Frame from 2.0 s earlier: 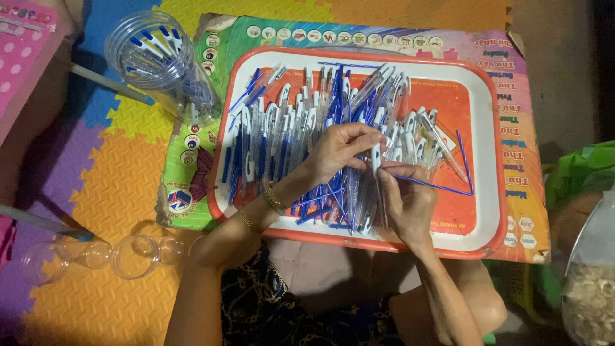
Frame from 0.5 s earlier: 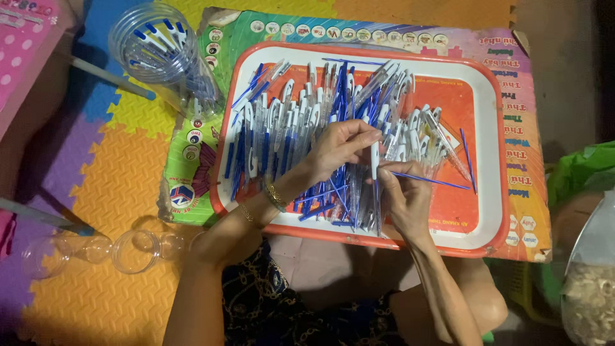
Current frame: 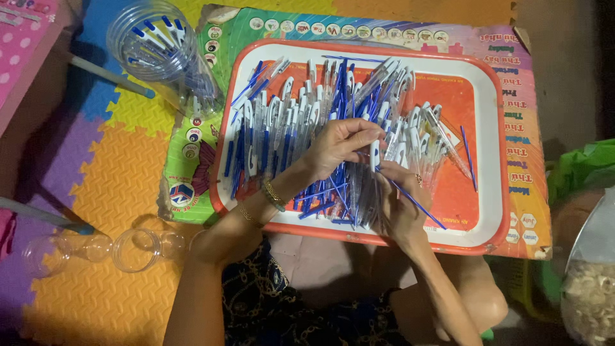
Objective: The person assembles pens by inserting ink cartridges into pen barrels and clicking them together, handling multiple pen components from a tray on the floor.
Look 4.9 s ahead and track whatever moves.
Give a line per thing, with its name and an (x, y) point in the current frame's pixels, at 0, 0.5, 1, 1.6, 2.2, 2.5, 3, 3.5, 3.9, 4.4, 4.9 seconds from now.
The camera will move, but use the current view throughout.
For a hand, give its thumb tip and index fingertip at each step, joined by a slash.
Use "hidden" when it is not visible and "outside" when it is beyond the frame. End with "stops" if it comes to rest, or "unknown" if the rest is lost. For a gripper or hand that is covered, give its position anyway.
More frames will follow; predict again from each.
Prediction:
blue ink refill: (415, 202) (433, 185) (429, 190) (433, 185) (431, 191) (440, 188) (439, 179) (449, 155) (449, 155) (449, 155) (511, 161)
clear empty pen barrel with white cap: (448, 143) (448, 143) (448, 143) (448, 143) (448, 143) (448, 143) (448, 143) (450, 148) (452, 150) (471, 157) (461, 159)
left hand: (378, 131)/(384, 133) (374, 129)/(384, 128) (379, 134)/(387, 130) (380, 138)/(386, 136) (382, 134)/(384, 138) (393, 148)/(396, 148) (389, 147)/(392, 147) (379, 143)/(388, 142) stops
right hand: (377, 174)/(384, 171) (384, 170)/(387, 171) (384, 170)/(390, 172) (384, 168)/(387, 169) (384, 167)/(386, 171) (393, 166)/(394, 167) (391, 164)/(390, 166) (483, 160)/(478, 162) (471, 169)/(475, 170) (472, 182)/(478, 201) (481, 182)/(481, 188)

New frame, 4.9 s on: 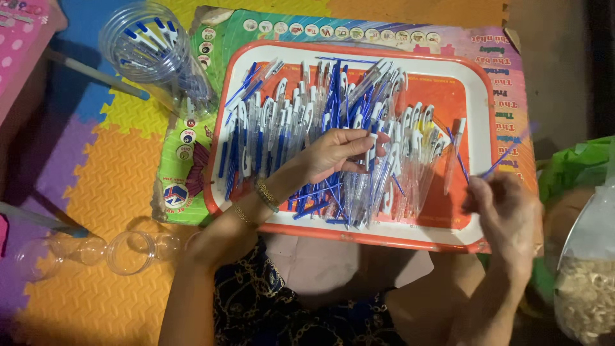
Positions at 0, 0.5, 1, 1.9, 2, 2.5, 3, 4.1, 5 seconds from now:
clear pen with white clip cap: (370, 170) (377, 176) (380, 179) (379, 177) (378, 176) (375, 171) (374, 170) (369, 168) (386, 178)
blue ink refill: (503, 157) (445, 188) (440, 192) (437, 179) (434, 181) (430, 169) (423, 171) (411, 174) (425, 164)
left hand: (371, 143)/(387, 140) (379, 150)/(390, 142) (383, 157)/(390, 146) (370, 124)/(371, 131) (370, 125)/(369, 131) (362, 122)/(366, 124) (360, 120)/(361, 125) (356, 118)/(355, 121) (340, 108)/(345, 98)
right hand: (475, 178)/(475, 185) (390, 174)/(400, 172) (390, 175)/(400, 176) (388, 170)/(397, 171) (385, 171)/(395, 171) (385, 164)/(394, 164) (381, 165)/(393, 165) (378, 161)/(389, 162) (389, 172)/(399, 167)

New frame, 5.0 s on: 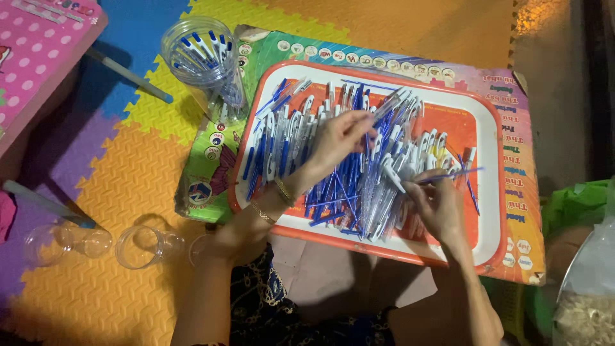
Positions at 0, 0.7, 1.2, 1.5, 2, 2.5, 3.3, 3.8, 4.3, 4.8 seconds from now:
clear pen with white clip cap: (403, 190) (408, 164) (441, 187) (456, 196) hidden hidden hidden hidden hidden hidden
blue ink refill: (446, 176) (411, 133) (478, 169) (490, 185) (401, 167) (400, 178) (484, 176) (483, 183) (485, 189) (419, 201)
white-capped pen with blue tip: hidden hidden hidden hidden hidden hidden hidden hidden (262, 89) (390, 207)
left hand: (366, 122)/(370, 114) (391, 163)/(395, 156) (364, 141)/(376, 142) (368, 140)/(375, 142) (377, 145)/(382, 152) (383, 145)/(384, 154) (193, 48)/(205, 42) (234, 55)/(221, 64) (234, 73)/(222, 71) (378, 222)/(376, 220)
right hand: (405, 185)/(415, 181) (407, 164)/(424, 160) (447, 189)/(446, 189) (452, 189)/(461, 191) (412, 184)/(412, 174) (408, 199)/(412, 196) (476, 193)/(473, 187) (476, 195)/(468, 191) (452, 193)/(437, 191) (397, 208)/(386, 215)

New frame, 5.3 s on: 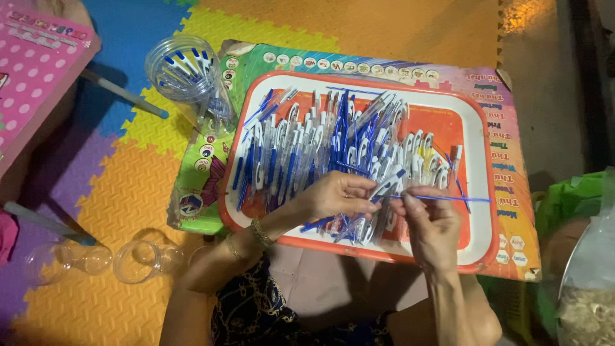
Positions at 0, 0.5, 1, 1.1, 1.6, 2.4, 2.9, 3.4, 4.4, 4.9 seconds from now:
blue ink refill: (437, 198) (425, 215) (430, 222) (429, 224) (428, 228) (438, 220) (456, 184) (449, 152) (413, 129) (395, 176)
white-capped pen with blue tip: (373, 200) (367, 202) (367, 205) (368, 205) (370, 208) (388, 214) (378, 193) (374, 205) (362, 207) (364, 191)
left hand: (372, 210)/(383, 189) (372, 209)/(381, 188) (373, 210)/(380, 193) (372, 211)/(380, 194) (374, 216)/(378, 199) (372, 203)/(381, 192) (383, 195)/(390, 188) (378, 205)/(384, 205) (364, 201)/(374, 204) (366, 179)/(372, 169)
right hand: (408, 196)/(411, 191) (391, 203)/(399, 202) (383, 203)/(399, 202) (382, 204)/(398, 203) (378, 203)/(390, 206) (394, 196)/(405, 202) (415, 193)/(406, 187) (422, 176)/(418, 183) (398, 157)/(391, 159) (374, 205)/(363, 217)

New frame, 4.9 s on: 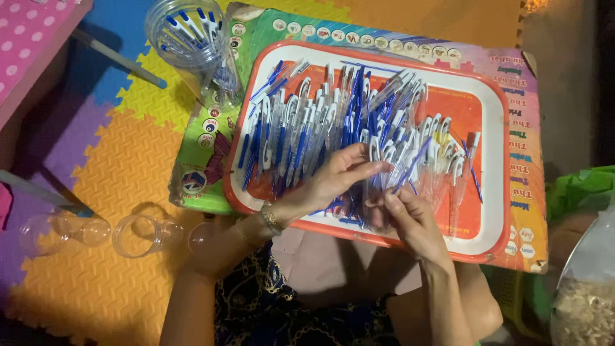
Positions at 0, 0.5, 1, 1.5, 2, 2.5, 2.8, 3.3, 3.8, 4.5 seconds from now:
blue ink refill: (412, 165) (418, 159) (417, 165) (419, 169) (423, 147) (419, 149) (413, 151) (409, 157) (428, 153) (383, 181)
white-capped pen with blue tip: (378, 179) (378, 177) (375, 177) (378, 179) (385, 162) (378, 168) (375, 168) (376, 170) (383, 171) (386, 183)
left hand: (381, 166)/(386, 155) (363, 126)/(375, 131) (360, 124)/(372, 131) (366, 127)/(375, 130) (374, 108)/(367, 115) (365, 110)/(365, 118) (364, 113)/(360, 120) (365, 117)/(361, 124) (363, 113)/(366, 114) (358, 118)/(360, 116)
right hand: (387, 195)/(374, 206) (393, 190)/(384, 199) (390, 190)/(381, 199) (391, 193)/(380, 202) (399, 173)/(390, 180) (394, 177)/(384, 185) (387, 179)/(379, 191) (385, 184)/(378, 192) (401, 182)/(393, 191) (388, 207)/(392, 206)

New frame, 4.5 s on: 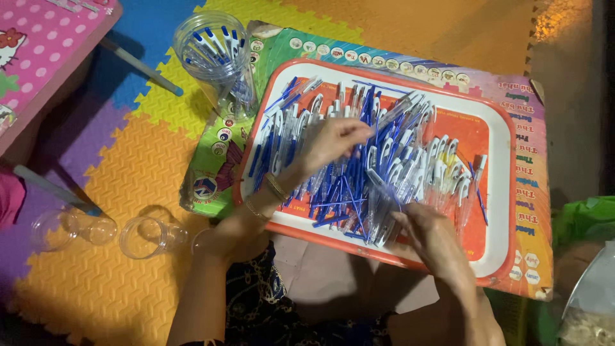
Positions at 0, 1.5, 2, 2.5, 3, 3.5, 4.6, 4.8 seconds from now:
blue ink refill: (389, 195) (471, 174) (411, 157) (377, 154) (414, 88) (512, 90) (400, 188) (418, 195)
white-capped pen with blue tip: (392, 197) (448, 185) (418, 175) (408, 164) (409, 146) (434, 131) (408, 178) (419, 182)
left hand: (368, 133)/(369, 131) (347, 137)/(364, 141) (345, 149)/(371, 142) (398, 168)/(402, 151) (389, 169)/(396, 157) (391, 167)/(395, 158) (381, 150)/(387, 146) (386, 154)/(398, 139)
right hand: (394, 221)/(398, 220) (456, 201)/(455, 210) (434, 185)/(438, 185) (407, 169)/(410, 168) (419, 130)/(431, 151) (464, 119)/(452, 125) (428, 198)/(432, 212) (442, 210)/(440, 226)

